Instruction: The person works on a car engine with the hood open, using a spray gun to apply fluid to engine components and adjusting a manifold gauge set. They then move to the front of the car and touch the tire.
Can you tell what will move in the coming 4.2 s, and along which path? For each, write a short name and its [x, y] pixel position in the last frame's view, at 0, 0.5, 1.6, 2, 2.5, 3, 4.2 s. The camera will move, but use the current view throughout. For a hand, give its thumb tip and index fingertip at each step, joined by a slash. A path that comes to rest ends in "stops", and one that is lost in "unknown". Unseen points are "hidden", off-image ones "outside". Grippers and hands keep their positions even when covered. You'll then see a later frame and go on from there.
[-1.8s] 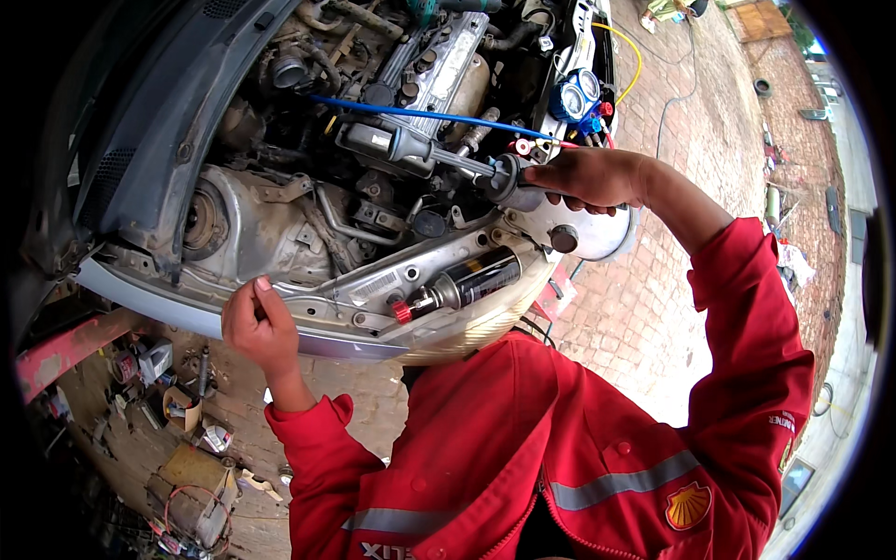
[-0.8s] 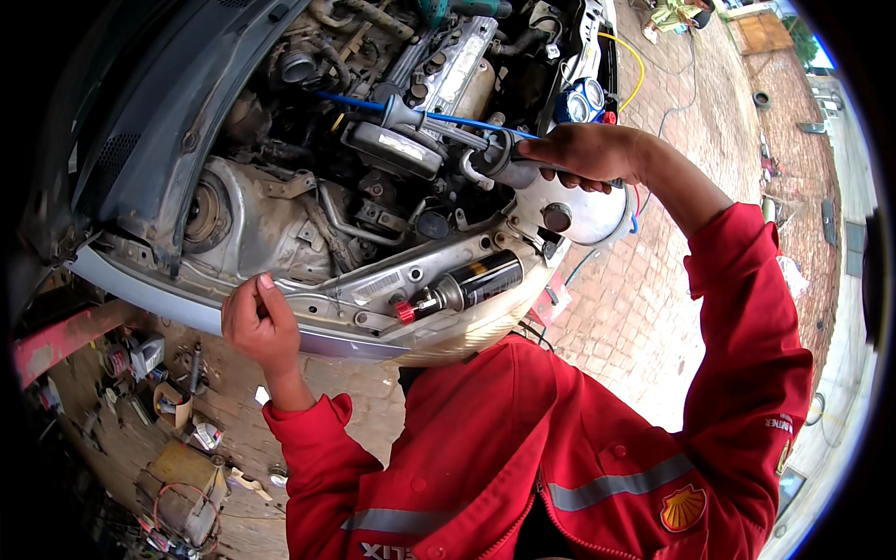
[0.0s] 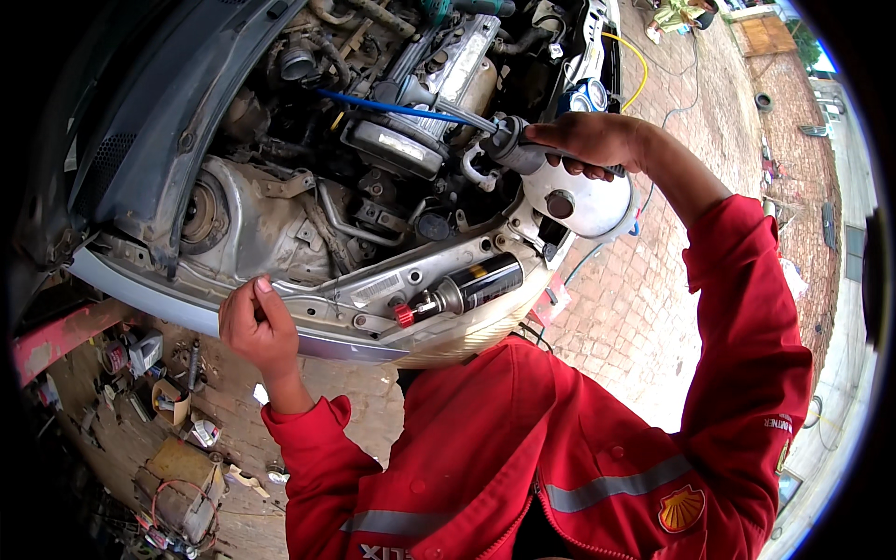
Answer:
white hand-pump pressure sprayer: [557, 179] [547, 204] [616, 235] [628, 306] [608, 333] [560, 369] [550, 349]
left hand: [259, 278]/[263, 279] [259, 278]/[263, 280] [259, 276]/[259, 278] [253, 263]/[253, 277] [249, 252]/[243, 273] [268, 263]/[255, 283] [275, 271]/[270, 285]
right hand: [524, 130]/[561, 166] [513, 155]/[552, 190] [663, 229]/[657, 269] [666, 334]/[646, 335] [611, 350]/[608, 358] [560, 376]/[559, 380] [554, 363]/[555, 364]

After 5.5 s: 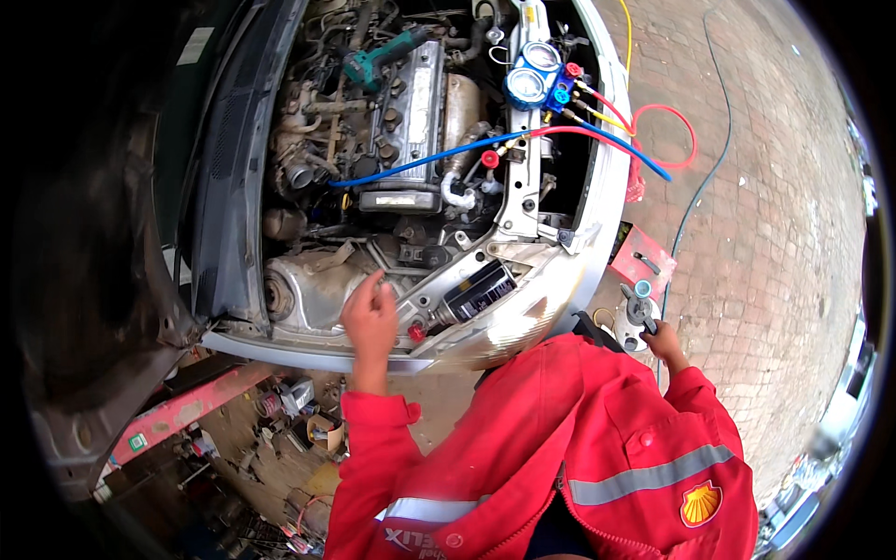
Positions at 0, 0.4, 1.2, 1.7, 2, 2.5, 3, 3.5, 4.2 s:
white hand-pump pressure sprayer: [634, 318] [636, 328] [633, 328] [630, 332] stops
left hand: [384, 288]/[378, 272] [447, 235]/[453, 195] [433, 222]/[444, 180] [432, 197]/[436, 197] [435, 209]/[441, 195] [445, 224]/[451, 192] [426, 220]/[445, 191] [425, 211]/[445, 189] [415, 197]/[439, 198]
right hand: [642, 335]/[648, 331] [640, 346]/[646, 344] [637, 346]/[644, 342] [634, 354]/[641, 348] stops

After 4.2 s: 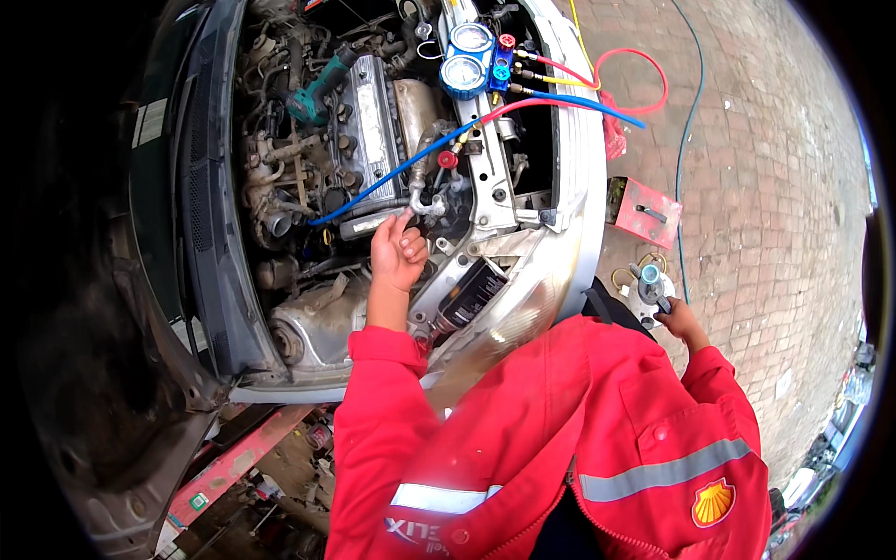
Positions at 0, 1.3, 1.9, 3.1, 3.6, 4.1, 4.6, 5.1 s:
white hand-pump pressure sprayer: [648, 295] [646, 293] [642, 299] [649, 299] [653, 305] [651, 299] [657, 291] [653, 277]
left hand: [390, 213]/[414, 208] [448, 251]/[436, 213] [439, 236]/[446, 200] [385, 222]/[417, 220] [393, 215]/[423, 217] [390, 224]/[426, 221] [336, 348]/[330, 340] [356, 347]/[346, 339]
right hand: [655, 318]/[661, 309] [654, 317]/[661, 309] [649, 322]/[655, 313] [654, 320]/[659, 311] [658, 325]/[664, 318] [658, 319]/[664, 312] [666, 311]/[672, 304] [666, 289]/[673, 286]

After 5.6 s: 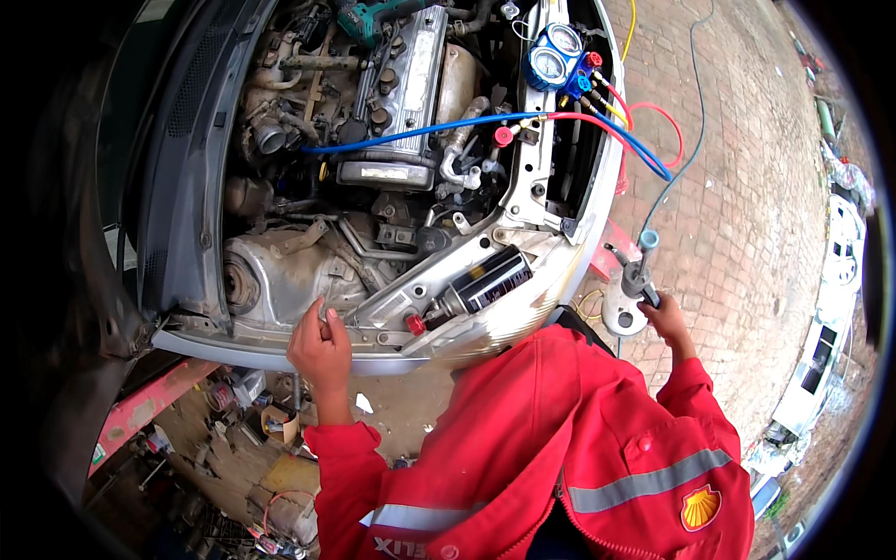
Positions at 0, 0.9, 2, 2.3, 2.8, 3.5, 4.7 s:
white hand-pump pressure sprayer: [627, 293] [627, 223] [609, 220] [612, 221] [612, 223] [657, 265] [619, 406]
left hand: [329, 311]/[321, 299] [330, 314]/[322, 302] [347, 307]/[340, 311] [347, 309]/[337, 326] [342, 310]/[334, 332] [334, 303]/[329, 319] [616, 329]/[621, 296]
right hand: [640, 304]/[645, 307] [693, 223]/[670, 262] [673, 208]/[656, 252] [674, 209]/[657, 252] [675, 210]/[658, 251] [708, 274]/[681, 302] [627, 397]/[618, 410]

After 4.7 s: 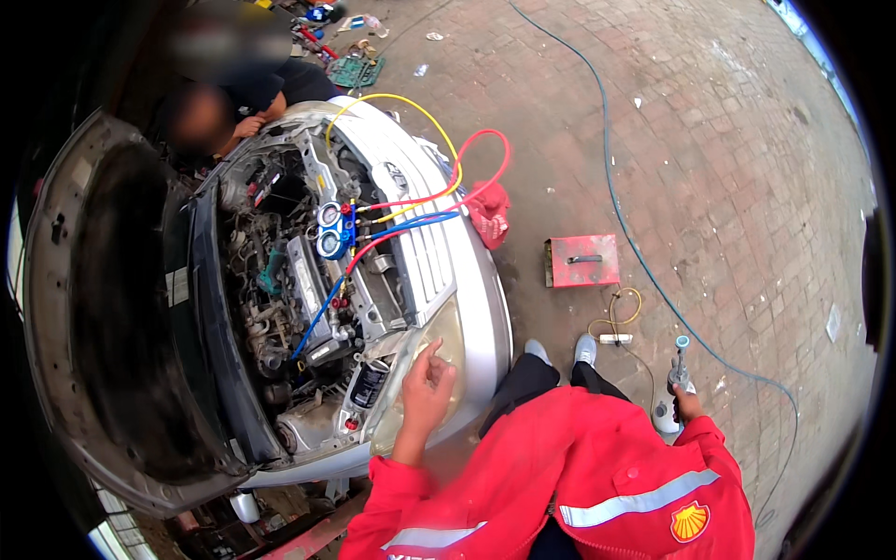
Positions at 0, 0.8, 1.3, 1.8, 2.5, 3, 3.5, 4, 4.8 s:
white hand-pump pressure sprayer: [672, 398] [699, 244] [679, 155] [658, 93] [602, 55] [498, 42] [437, 50] [454, 48] [454, 54]
blue manifold gauge set: [336, 231] [336, 231] [336, 231] [336, 231] [336, 229] [341, 238] [342, 194] [379, 194] [369, 184]
left hand: [450, 373]/[438, 346] [479, 253]/[477, 244] [531, 150]/[516, 154] [542, 192]/[533, 210] [381, 214]/[362, 255] [377, 231]/[350, 268] [382, 188]/[357, 224] [419, 187]/[401, 222] [410, 177]/[386, 210]
right hand: [673, 383]/[674, 402] [707, 248]/[711, 252] [675, 161]/[680, 163] [661, 96]/[664, 92] [614, 57]/[619, 57] [508, 42]/[511, 39] [448, 45]/[450, 45] [465, 40]/[466, 33] [463, 44]/[465, 43]

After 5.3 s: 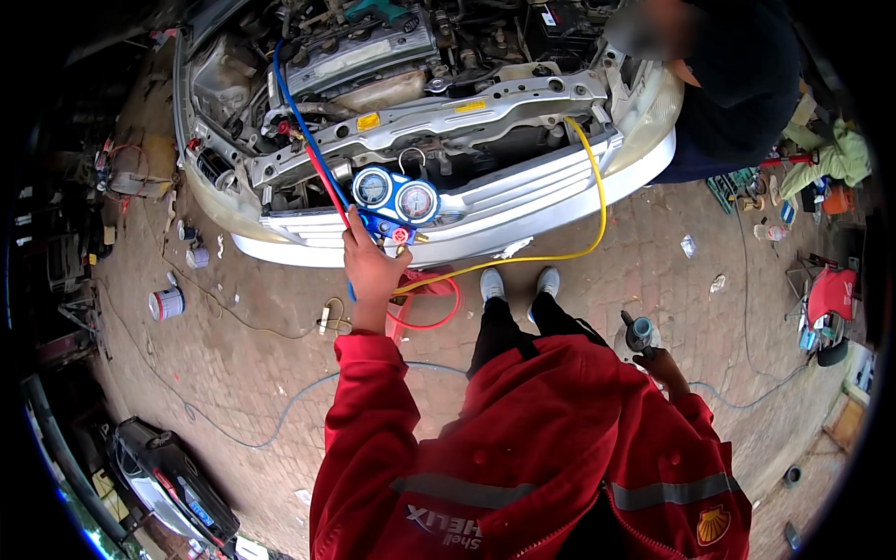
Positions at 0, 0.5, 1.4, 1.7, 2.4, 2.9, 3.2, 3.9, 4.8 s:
white hand-pump pressure sprayer: [637, 337] [643, 348] [633, 370] [631, 371] [625, 353] [628, 346] [626, 344] [635, 339] [650, 310]
blue manifold gauge set: [392, 204] [381, 197] [368, 189] [366, 189] [398, 209] [405, 209] [403, 213] [414, 208] [414, 208]
yellow charging hose: [588, 252] [588, 252] [588, 252] [588, 252] [588, 252] [588, 252] [588, 252] [588, 252] [498, 317]
left hand: [401, 250]/[351, 207] [373, 242]/[341, 191] [349, 235]/[330, 177] [350, 234]/[330, 176] [422, 249]/[362, 220] [435, 249]/[370, 226] [434, 247]/[367, 229] [589, 174]/[573, 149] [521, 247]/[523, 218]
right hand: [634, 359]/[640, 359] [636, 370]/[640, 372] [627, 389]/[631, 394] [624, 389]/[626, 395] [621, 376]/[625, 373] [622, 369]/[627, 363] [622, 366]/[628, 369] [628, 358]/[634, 364] [644, 325]/[645, 323]

